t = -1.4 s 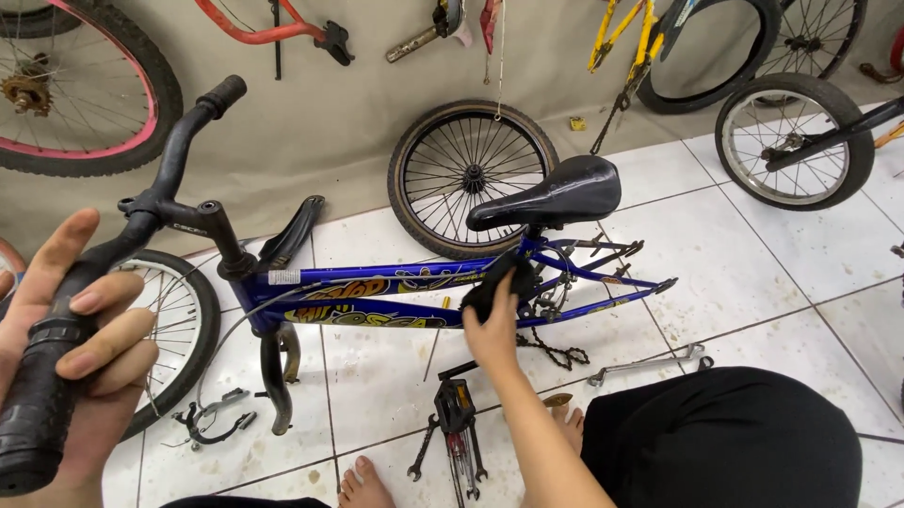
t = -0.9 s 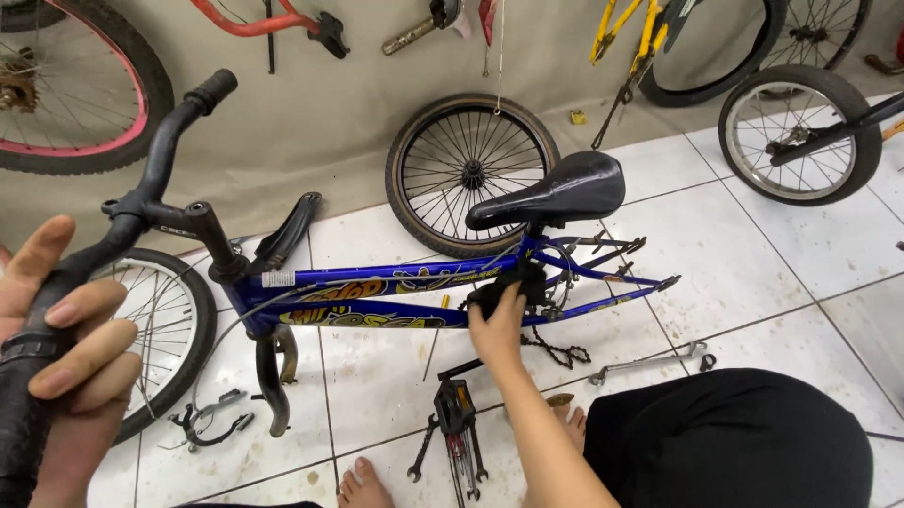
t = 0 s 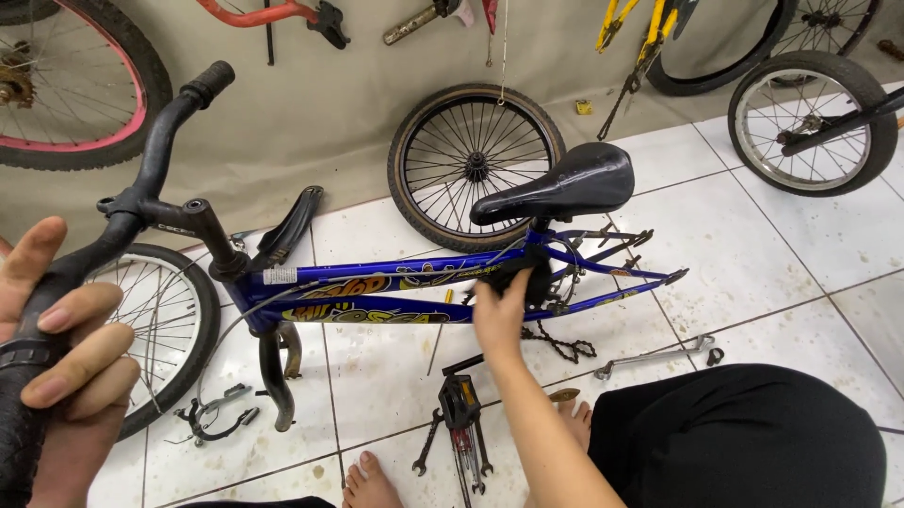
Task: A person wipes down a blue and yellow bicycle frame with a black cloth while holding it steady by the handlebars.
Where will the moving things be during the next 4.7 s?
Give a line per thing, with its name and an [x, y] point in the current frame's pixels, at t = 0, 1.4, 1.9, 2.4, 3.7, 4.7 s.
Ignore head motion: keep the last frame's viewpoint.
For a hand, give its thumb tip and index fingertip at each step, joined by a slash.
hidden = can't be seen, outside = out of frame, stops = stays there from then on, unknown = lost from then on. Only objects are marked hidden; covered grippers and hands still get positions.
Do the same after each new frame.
black cloth: [518, 272] [474, 280] [381, 291] [276, 326] [406, 274] [355, 282]
blue and yellow bicycle frame: [418, 285] [418, 288] [396, 288] [353, 304] stops
left hand: [4, 267]/[42, 218] [7, 303]/[51, 209] outside/[68, 203] [0, 288]/[68, 209] outside/[30, 222] outside/[40, 217]
right hand: [482, 288]/[519, 258] [425, 332]/[466, 276] [347, 372]/[362, 296] [297, 342]/[287, 305] [391, 311]/[404, 242] [365, 286]/[351, 261]

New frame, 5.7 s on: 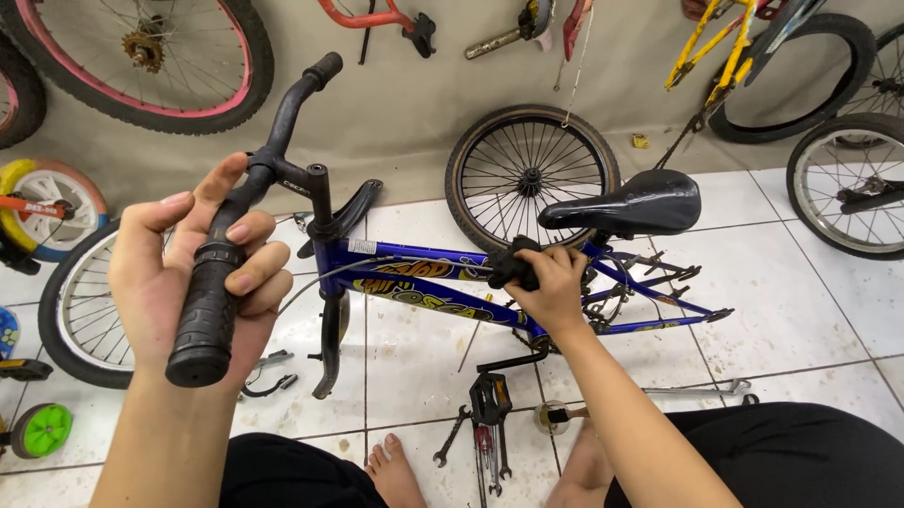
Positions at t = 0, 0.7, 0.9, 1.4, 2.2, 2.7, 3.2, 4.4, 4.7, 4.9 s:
black cloth: [517, 264] [500, 268] [504, 268] [482, 263] [375, 260] [492, 261] [364, 257] [367, 256] [458, 259] [501, 262]
left hand: [175, 198]/[236, 155] [173, 197]/[234, 151] [177, 196]/[237, 151] [178, 201]/[236, 153] [185, 207]/[242, 158] [193, 203]/[246, 153] [198, 202]/[250, 153] [194, 200]/[246, 151] stops
right hand: [511, 279]/[518, 256] [493, 284]/[499, 246] [500, 279]/[504, 248] [491, 261]/[491, 241] [384, 250]/[379, 236] [502, 245]/[505, 265] [359, 262]/[355, 232] [373, 263]/[367, 235] [466, 248]/[464, 262] [508, 249]/[510, 272]

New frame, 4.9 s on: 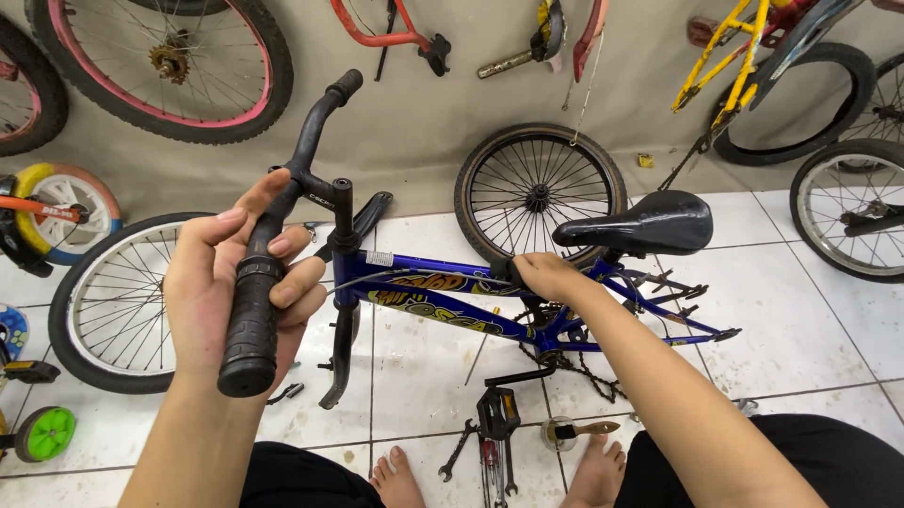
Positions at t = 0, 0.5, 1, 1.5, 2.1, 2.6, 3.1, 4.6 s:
black cloth: [514, 274] [384, 263] [471, 275] [443, 274] [430, 279] [502, 285] [591, 296] [511, 306]
blue and yellow bicycle frame: [480, 289] [491, 293] [498, 292] [498, 296] [497, 294] [498, 295] [510, 296] [509, 289]
left hand: [232, 216]/[281, 168] [249, 216]/[294, 169] [248, 218]/[298, 170] [247, 221]/[277, 181] [234, 220]/[267, 195] [228, 220]/[281, 224] [251, 237]/[265, 236] [256, 251]/[272, 248]
right hand: [521, 261]/[523, 284] [389, 273]/[381, 245] [479, 266]/[481, 269] [446, 276]/[442, 255] [437, 288]/[436, 249] [496, 300]/[492, 275] [590, 307]/[595, 298] [506, 313]/[511, 296]

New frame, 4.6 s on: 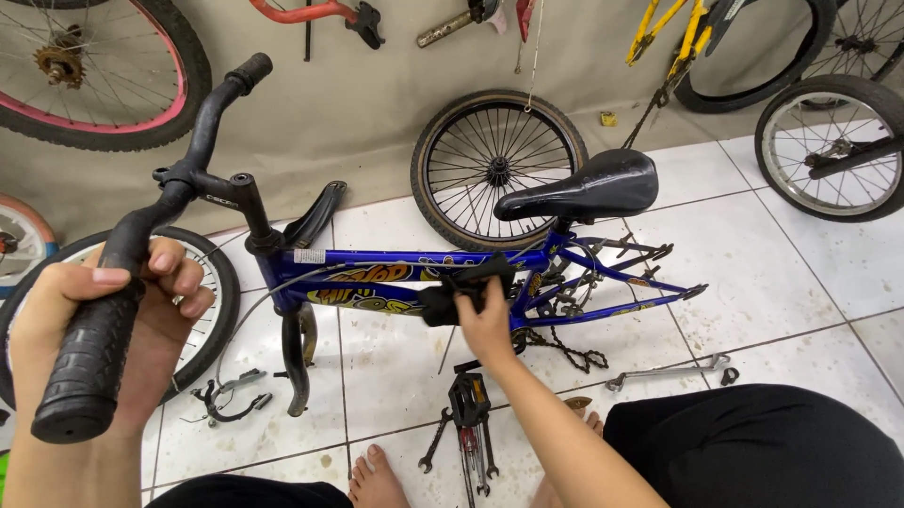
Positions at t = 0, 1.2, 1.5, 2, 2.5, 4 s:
black cloth: [466, 289] [499, 287] [499, 287] [516, 278] [511, 278] [528, 300]
right hand: [461, 298]/[465, 279] [509, 270]/[513, 267] [513, 273]/[520, 272] [531, 265]/[542, 261] [523, 271]/[535, 266] [542, 280]/[549, 263]

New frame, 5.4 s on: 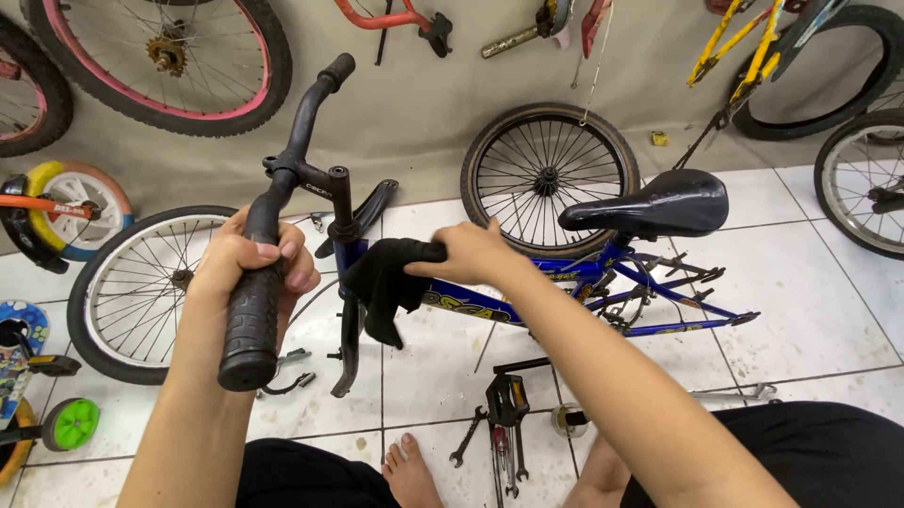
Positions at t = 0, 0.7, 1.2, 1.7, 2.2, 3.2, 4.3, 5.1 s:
black cloth: [390, 281] [485, 301] [420, 297] [515, 304] [476, 304] [524, 300] [571, 294] [569, 307]
left hand: [260, 252]/[279, 221] [267, 242]/[284, 206] [283, 239]/[280, 207] [277, 239]/[267, 221] [279, 241]/[269, 217] [272, 236]/[281, 221] [252, 241]/[270, 210] [263, 241]/[279, 220]
right hand: [408, 269]/[438, 261] [477, 306]/[491, 255] [405, 285]/[405, 244] [522, 284]/[523, 260] [467, 287]/[468, 254] [532, 284]/[526, 255] [586, 285]/[596, 273] [590, 286]/[602, 278]

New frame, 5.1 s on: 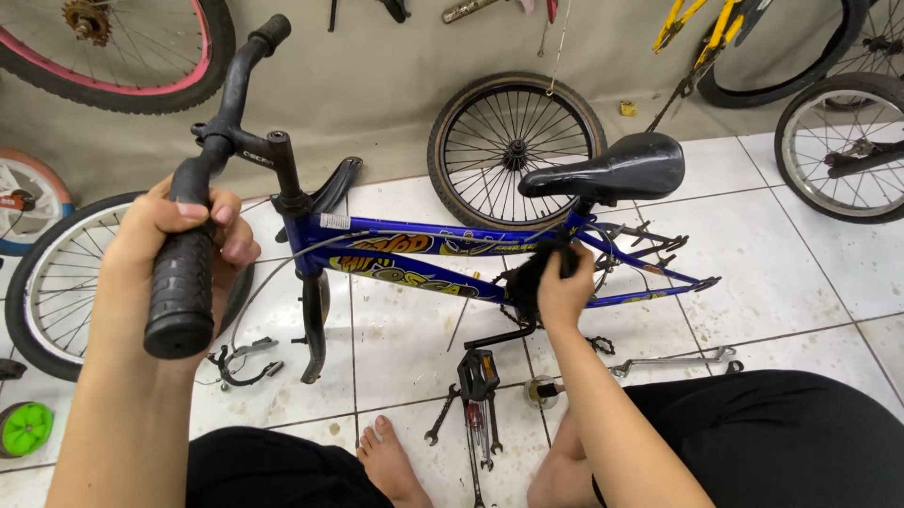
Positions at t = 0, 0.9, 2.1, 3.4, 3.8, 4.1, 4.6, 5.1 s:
black cloth: [537, 278] [449, 241] [441, 293] [477, 285] [492, 300] [494, 294] [479, 304] [488, 300]
blue and yellow bicycle frame: [448, 255] [450, 254] [437, 240] [464, 231] [463, 226] [461, 228] [454, 232] [451, 232]
left hand: [186, 211]/[206, 190] [201, 200]/[194, 155] [201, 251]/[221, 172] [200, 228]/[220, 182] [202, 234]/[222, 173] [204, 233]/[224, 164] [198, 241]/[217, 166] [190, 234]/[214, 166]
right hand: [556, 256]/[569, 247] [422, 252]/[434, 222] [473, 284]/[465, 262] [447, 298]/[469, 277] [505, 301]/[517, 290] [486, 305]/[508, 289] [505, 311]/[516, 293] [501, 311]/[508, 293]

